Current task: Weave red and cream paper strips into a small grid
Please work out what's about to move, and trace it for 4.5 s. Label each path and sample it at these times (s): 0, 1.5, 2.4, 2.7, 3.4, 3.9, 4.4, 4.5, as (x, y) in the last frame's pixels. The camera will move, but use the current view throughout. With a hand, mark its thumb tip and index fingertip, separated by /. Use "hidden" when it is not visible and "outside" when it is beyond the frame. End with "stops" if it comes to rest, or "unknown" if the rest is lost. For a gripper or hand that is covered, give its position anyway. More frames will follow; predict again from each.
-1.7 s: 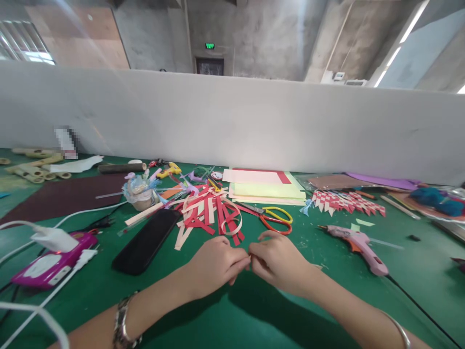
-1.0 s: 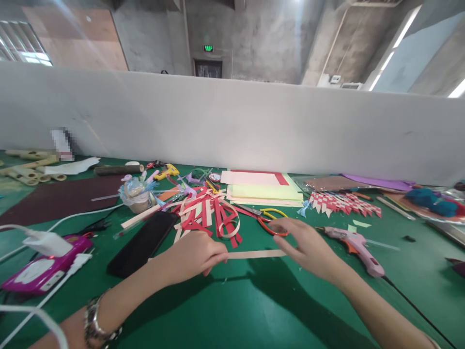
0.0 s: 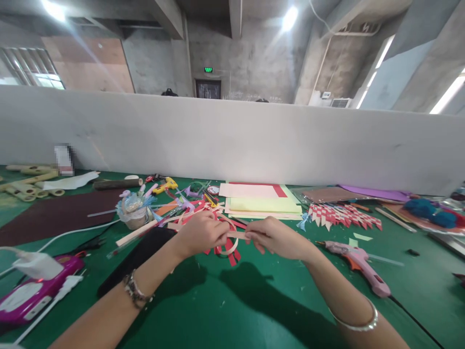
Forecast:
cream paper strip: (238, 235) (254, 289) (251, 290) (248, 292) (244, 289) (237, 289) (234, 289) (240, 289)
left hand: (225, 228)/(220, 237) (265, 261)/(258, 270) (247, 217)/(242, 231) (245, 219)/(243, 232) (246, 215)/(245, 233) (244, 214)/(240, 231) (242, 214)/(235, 233) (240, 211)/(233, 231)
right hand: (249, 234)/(253, 248) (252, 215)/(256, 219) (247, 224)/(251, 234) (247, 220)/(252, 232) (245, 218)/(250, 233) (248, 217)/(250, 232) (242, 219)/(248, 236) (243, 219)/(248, 236)

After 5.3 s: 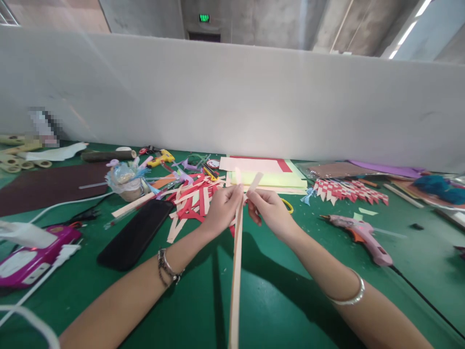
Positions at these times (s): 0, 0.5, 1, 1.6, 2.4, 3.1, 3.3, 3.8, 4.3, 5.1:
cream paper strip: (238, 252) (234, 251) (243, 243) (243, 228) (237, 216) (239, 214) (239, 213) (244, 203) (252, 190) (254, 189)
left hand: (243, 184)/(236, 205) (249, 190)/(243, 213) (251, 192)/(244, 212) (250, 190)/(247, 209) (247, 189)/(242, 210) (250, 192)/(241, 215) (246, 188)/(240, 213) (248, 191)/(244, 211) (237, 186)/(226, 204) (245, 190)/(236, 204)
right hand: (246, 191)/(254, 210) (247, 187)/(255, 208) (252, 184)/(257, 206) (255, 182)/(259, 204) (252, 185)/(257, 205) (251, 187)/(257, 206) (245, 190)/(253, 209) (253, 186)/(259, 205) (247, 193)/(256, 212) (249, 192)/(258, 207)

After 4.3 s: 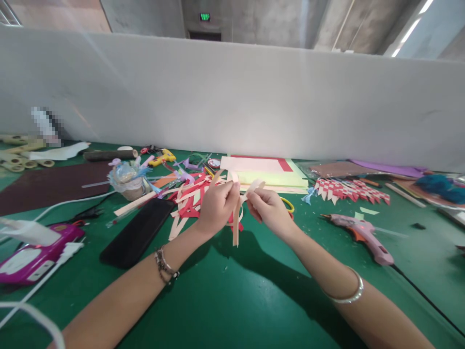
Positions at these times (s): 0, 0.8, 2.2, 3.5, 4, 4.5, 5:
cream paper strip: (253, 188) (254, 188) (255, 187) (257, 184) (260, 187) (264, 183) (263, 183)
cream paper strip: (234, 178) (239, 179) (236, 179) (233, 180) (241, 182) (245, 183) (218, 217)
left hand: (238, 185)/(227, 203) (246, 188)/(237, 203) (244, 186)/(236, 205) (244, 180)/(238, 208) (246, 187)/(239, 209) (250, 186)/(243, 208) (233, 173)/(233, 198)
right hand: (248, 191)/(257, 211) (250, 190)/(259, 205) (251, 188)/(257, 209) (253, 189)/(257, 209) (248, 188)/(253, 211) (256, 183)/(256, 205) (253, 188)/(260, 206)

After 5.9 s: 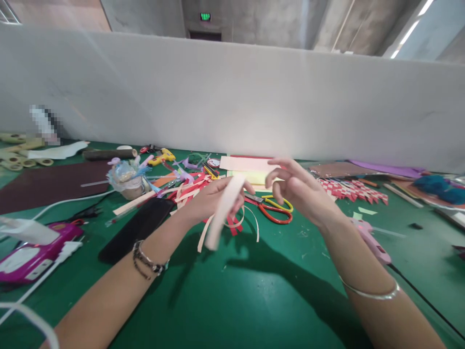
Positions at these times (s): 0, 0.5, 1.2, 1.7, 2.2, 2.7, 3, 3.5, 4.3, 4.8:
cream paper strip: (231, 194) (271, 186) (252, 200) (245, 203) (249, 208) (250, 201) (250, 200) (247, 198) (247, 196) (244, 199)
left hand: (247, 187)/(252, 200) (251, 203)/(251, 216) (251, 198)/(256, 211) (249, 190)/(254, 214) (253, 216)/(240, 228) (245, 207)/(238, 209) (245, 204)/(238, 207) (240, 200)/(234, 207) (236, 198)/(233, 207) (241, 202)/(236, 211)
right hand: (288, 186)/(270, 174) (282, 169)/(277, 184) (263, 187)/(258, 184) (256, 190)/(258, 188) (253, 213)/(247, 197) (258, 200)/(264, 208) (257, 201)/(266, 209) (261, 197)/(269, 208) (262, 195)/(270, 207) (253, 202)/(261, 214)

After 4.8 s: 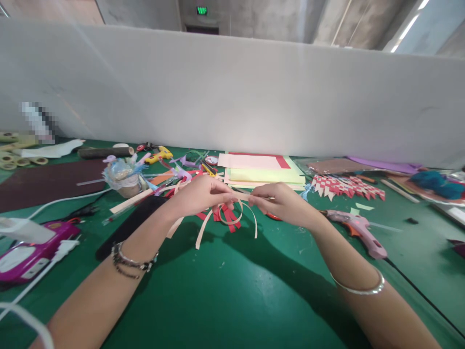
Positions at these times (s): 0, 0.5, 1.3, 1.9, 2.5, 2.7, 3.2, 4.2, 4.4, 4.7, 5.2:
cream paper strip: (241, 196) (242, 196) (244, 176) (246, 178) (257, 201) (258, 200) (252, 197) (218, 254) stops
cream paper strip: (213, 209) (213, 209) (213, 209) (213, 209) (213, 209) (213, 209) (213, 209) (224, 202) (236, 195) (240, 191) (248, 211)
left hand: (237, 198)/(233, 208) (234, 195)/(232, 206) (216, 176)/(214, 187) (216, 180)/(213, 187) (257, 203)/(256, 220) (257, 201)/(257, 218) (244, 201)/(237, 218) (227, 204)/(222, 208) (225, 195)/(221, 200) (238, 186)/(239, 187) (246, 186)/(251, 190)
right hand: (250, 199)/(258, 210) (250, 200)/(253, 211) (274, 173)/(274, 176) (279, 174)/(278, 179) (263, 194)/(267, 204) (262, 187)/(273, 207) (270, 183)/(287, 203) (245, 205)/(246, 212) (250, 197)/(249, 201) (245, 200)/(237, 180) (258, 192)/(240, 183)

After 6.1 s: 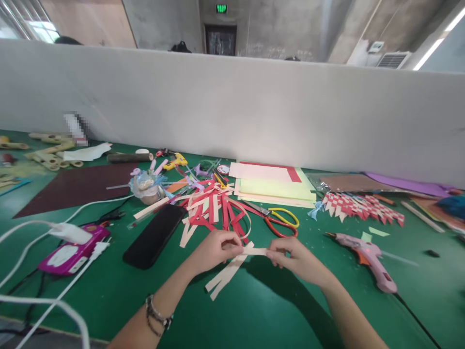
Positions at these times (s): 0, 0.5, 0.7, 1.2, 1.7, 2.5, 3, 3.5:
cream paper strip: (255, 251) (247, 246) (247, 254) (249, 263) (249, 251) (249, 248) (251, 250) (253, 250)
left hand: (246, 249)/(240, 254) (250, 256)/(249, 255) (247, 248)/(247, 241) (245, 243)/(248, 239) (246, 241)/(249, 243) (248, 248)/(250, 241) (248, 247)/(249, 251) (247, 245)/(247, 247)
right hand: (265, 253)/(274, 266) (249, 258)/(250, 268) (252, 259)/(256, 271) (255, 266)/(262, 278) (255, 255)/(266, 269) (253, 253)/(256, 262) (253, 253)/(257, 260) (253, 257)/(256, 256)

